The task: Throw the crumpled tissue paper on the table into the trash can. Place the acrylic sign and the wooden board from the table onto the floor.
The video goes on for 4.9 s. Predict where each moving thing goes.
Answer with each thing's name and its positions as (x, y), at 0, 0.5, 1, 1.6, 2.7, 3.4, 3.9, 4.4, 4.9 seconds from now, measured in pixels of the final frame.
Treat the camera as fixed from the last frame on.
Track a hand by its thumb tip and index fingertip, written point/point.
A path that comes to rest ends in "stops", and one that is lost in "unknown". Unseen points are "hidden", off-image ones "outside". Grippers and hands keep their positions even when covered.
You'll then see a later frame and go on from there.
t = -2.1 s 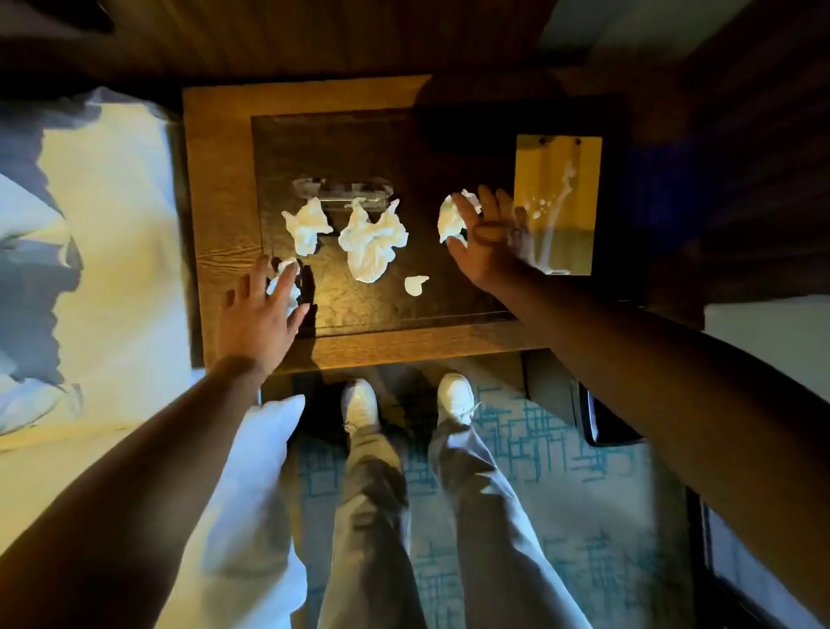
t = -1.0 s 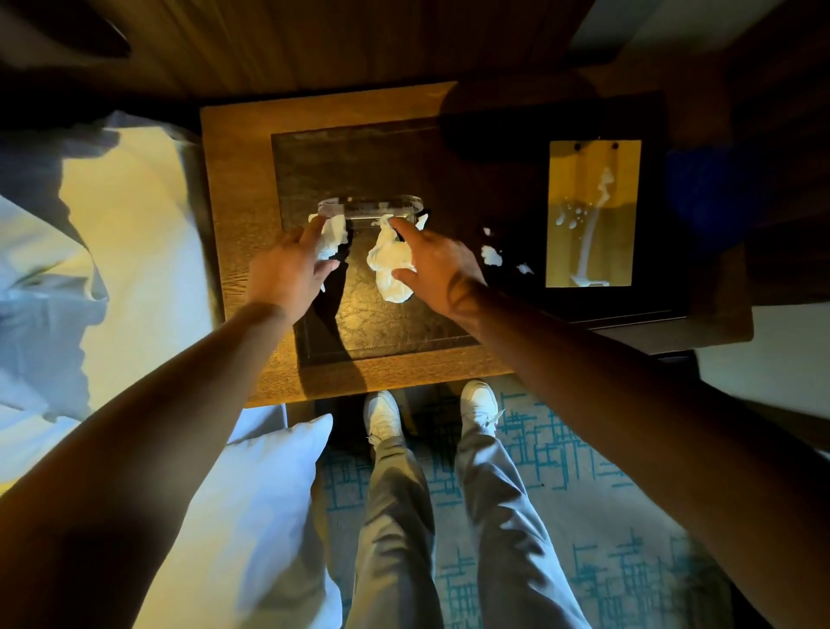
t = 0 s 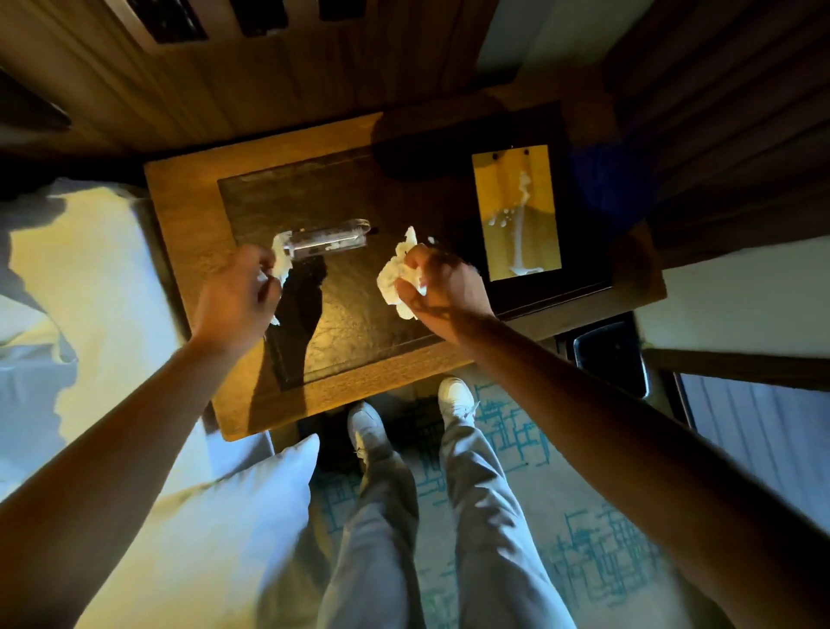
small crumpled white tissue: (279, 259) (483, 285) (636, 377) (627, 362) hidden hidden hidden hidden hidden
large crumpled white tissue: (401, 275) (582, 350) (713, 447) (630, 385) hidden hidden hidden hidden hidden
left hand: (272, 280)/(268, 262) (475, 297)/(485, 283) (615, 389)/(627, 386) (611, 363)/(614, 363) (603, 379)/(614, 350) (667, 358)/(652, 358) (462, 278)/(442, 229) (335, 239)/(333, 216) (337, 228)/(337, 211)
right hand: (401, 277)/(409, 258) (596, 366)/(601, 354) (728, 469)/(738, 451) (645, 404)/(643, 392) (605, 383)/(614, 379) (703, 383)/(698, 380) (597, 287)/(617, 238) (540, 213)/(557, 202) (536, 216)/(546, 207)

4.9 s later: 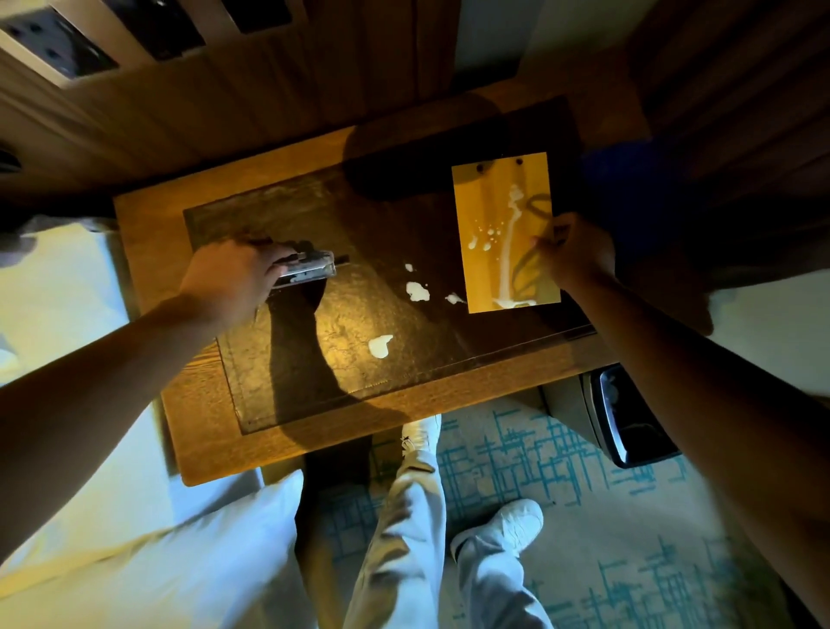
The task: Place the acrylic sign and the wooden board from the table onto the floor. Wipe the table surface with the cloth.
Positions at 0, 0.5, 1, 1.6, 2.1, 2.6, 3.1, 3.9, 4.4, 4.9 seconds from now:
clear acrylic sign: (293, 270) (371, 258) (662, 382) (815, 606) (686, 512) (655, 502) (644, 503) (643, 489) stops
wooden board: (506, 233) (556, 249) outside outside (698, 589) (660, 569) (653, 560) stops
left hand: (286, 262)/(290, 242) (359, 255)/(366, 237) (662, 375)/(679, 360) (825, 608)/outside (694, 512)/(696, 510) (669, 503)/(663, 495) (659, 510)/(656, 502) (727, 553)/(713, 535) (702, 484)/(689, 452) (341, 358)/(314, 314)
right hand: (534, 236)/(549, 224) (603, 257)/(591, 265) outside outside (700, 613)/(703, 609) (665, 590)/(665, 585) (658, 581)/(655, 579) (738, 619)/(730, 614) outside (621, 300)/(653, 253)

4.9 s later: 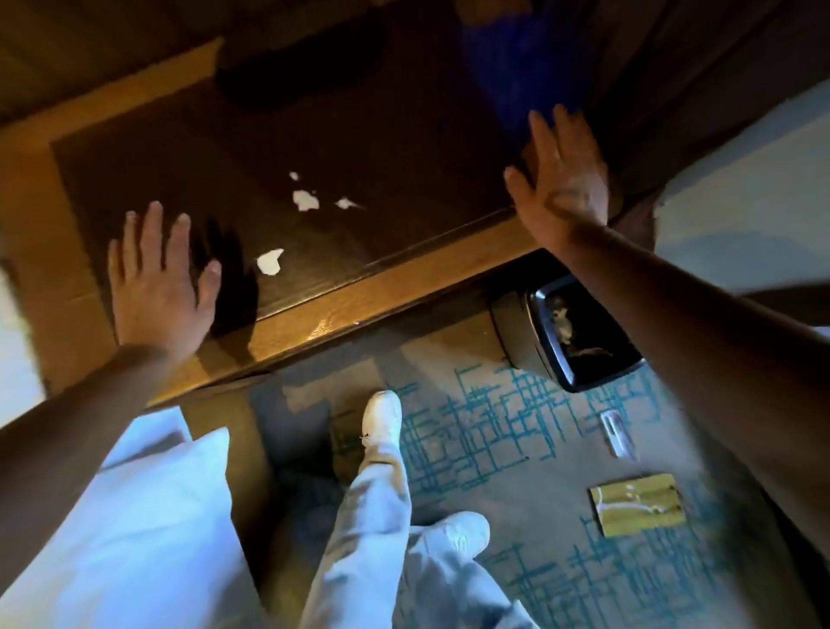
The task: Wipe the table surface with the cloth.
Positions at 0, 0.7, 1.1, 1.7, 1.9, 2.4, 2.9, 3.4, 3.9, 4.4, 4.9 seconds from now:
blue cloth: (521, 67) (445, 134) (381, 152) (307, 151) (309, 156) (360, 224) (277, 128) (375, 198) (352, 249) (354, 251) (248, 232)
left hand: (211, 262)/(178, 218) (177, 283)/(139, 257) (181, 257)/(144, 221) (180, 257)/(147, 221) (180, 257)/(145, 221) (178, 256)/(145, 221) (179, 257)/(146, 222) (177, 257)/(147, 224) (174, 255)/(149, 223) (159, 318)/(139, 282) (159, 318)/(141, 283)
right hand: (510, 169)/(538, 114) (407, 114)/(435, 112) (355, 183)/(376, 140) (283, 140)/(296, 131) (287, 187)/(298, 175) (335, 260)/(352, 246) (255, 164)/(263, 156) (370, 168)/(359, 164) (336, 265)/(349, 237) (343, 294)/(342, 251) (247, 250)/(247, 230)

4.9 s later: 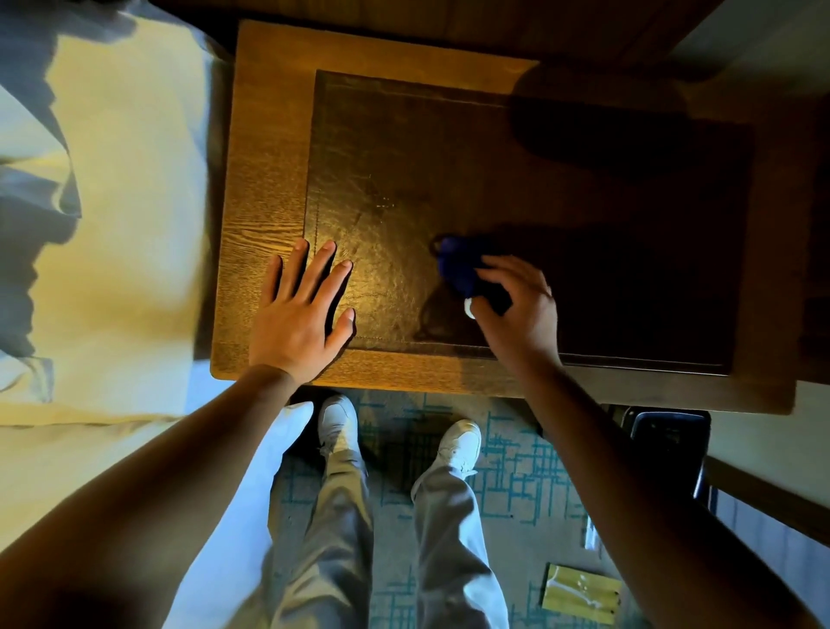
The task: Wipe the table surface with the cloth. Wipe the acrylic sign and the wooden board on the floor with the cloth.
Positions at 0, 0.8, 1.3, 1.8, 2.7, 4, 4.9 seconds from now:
blue cloth: (469, 268) (551, 202) (526, 317) (537, 197) (578, 432) outside outside
left hand: (348, 307)/(342, 262) (344, 305)/(343, 261) (344, 305)/(341, 262) (348, 307)/(344, 263) (493, 372)/(504, 325) (642, 478)/(672, 459) (596, 549)/(617, 551)
right hand: (477, 297)/(480, 274) (525, 228)/(536, 210) (507, 351)/(502, 328) (502, 226)/(508, 199) (586, 417)/(613, 376) outside outside

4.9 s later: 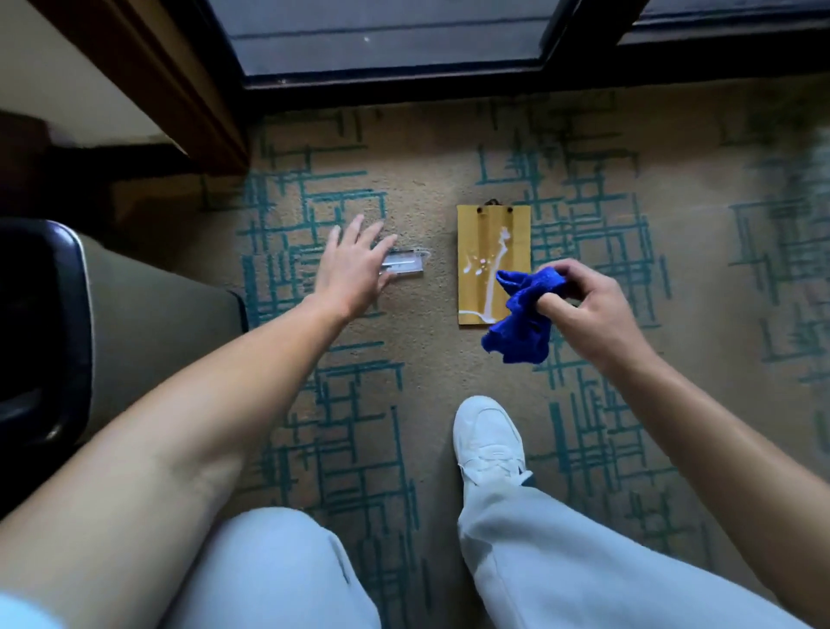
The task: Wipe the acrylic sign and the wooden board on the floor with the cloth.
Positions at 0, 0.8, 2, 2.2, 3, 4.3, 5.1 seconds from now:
clear acrylic sign: (394, 263) (487, 336) (430, 340) (429, 338) (465, 365) (430, 335) (381, 310)
blue cloth: (524, 314) (616, 319) (462, 366) (463, 402) (498, 312) (570, 288) (509, 390)
left hand: (393, 273)/(390, 234) (466, 303)/(466, 308) (407, 302)/(417, 320) (405, 304)/(413, 322) (446, 325)/(451, 328) (408, 296)/(398, 312) (347, 282)/(339, 291)
right hand: (541, 303)/(530, 287) (652, 305)/(652, 276) (450, 364)/(450, 329) (457, 408)/(451, 368) (492, 283)/(499, 274) (594, 278)/(612, 250) (515, 369)/(509, 339)

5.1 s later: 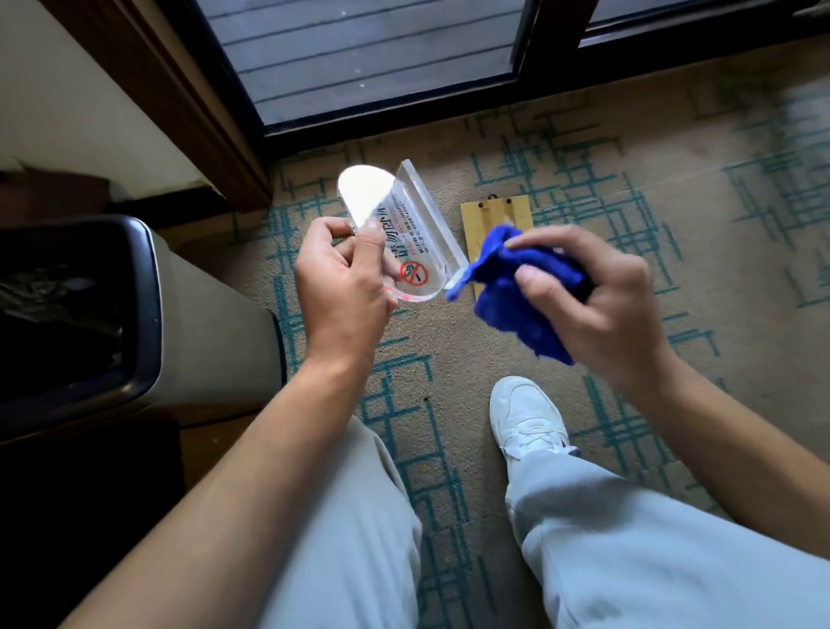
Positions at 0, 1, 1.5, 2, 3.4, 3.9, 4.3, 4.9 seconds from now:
clear acrylic sign: (401, 232) (453, 283) (455, 299) (451, 293) (453, 305) (425, 268) (430, 254) (402, 256)
blue cloth: (525, 292) (517, 301) (533, 252) (478, 256) (542, 261) (512, 247) (525, 245) (447, 302)
left hand: (369, 221)/(363, 233) (463, 302)/(448, 267) (451, 274)/(428, 291) (444, 251)/(435, 273) (439, 261)/(437, 282) (394, 223)/(401, 247) (391, 210)/(401, 237) (369, 205)/(377, 241)
right hand: (527, 269)/(517, 244) (516, 273)/(502, 274) (545, 198)/(514, 192) (478, 255)/(480, 212) (513, 263)/(511, 261) (511, 221)/(518, 182) (536, 189)/(524, 179) (439, 321)/(418, 301)

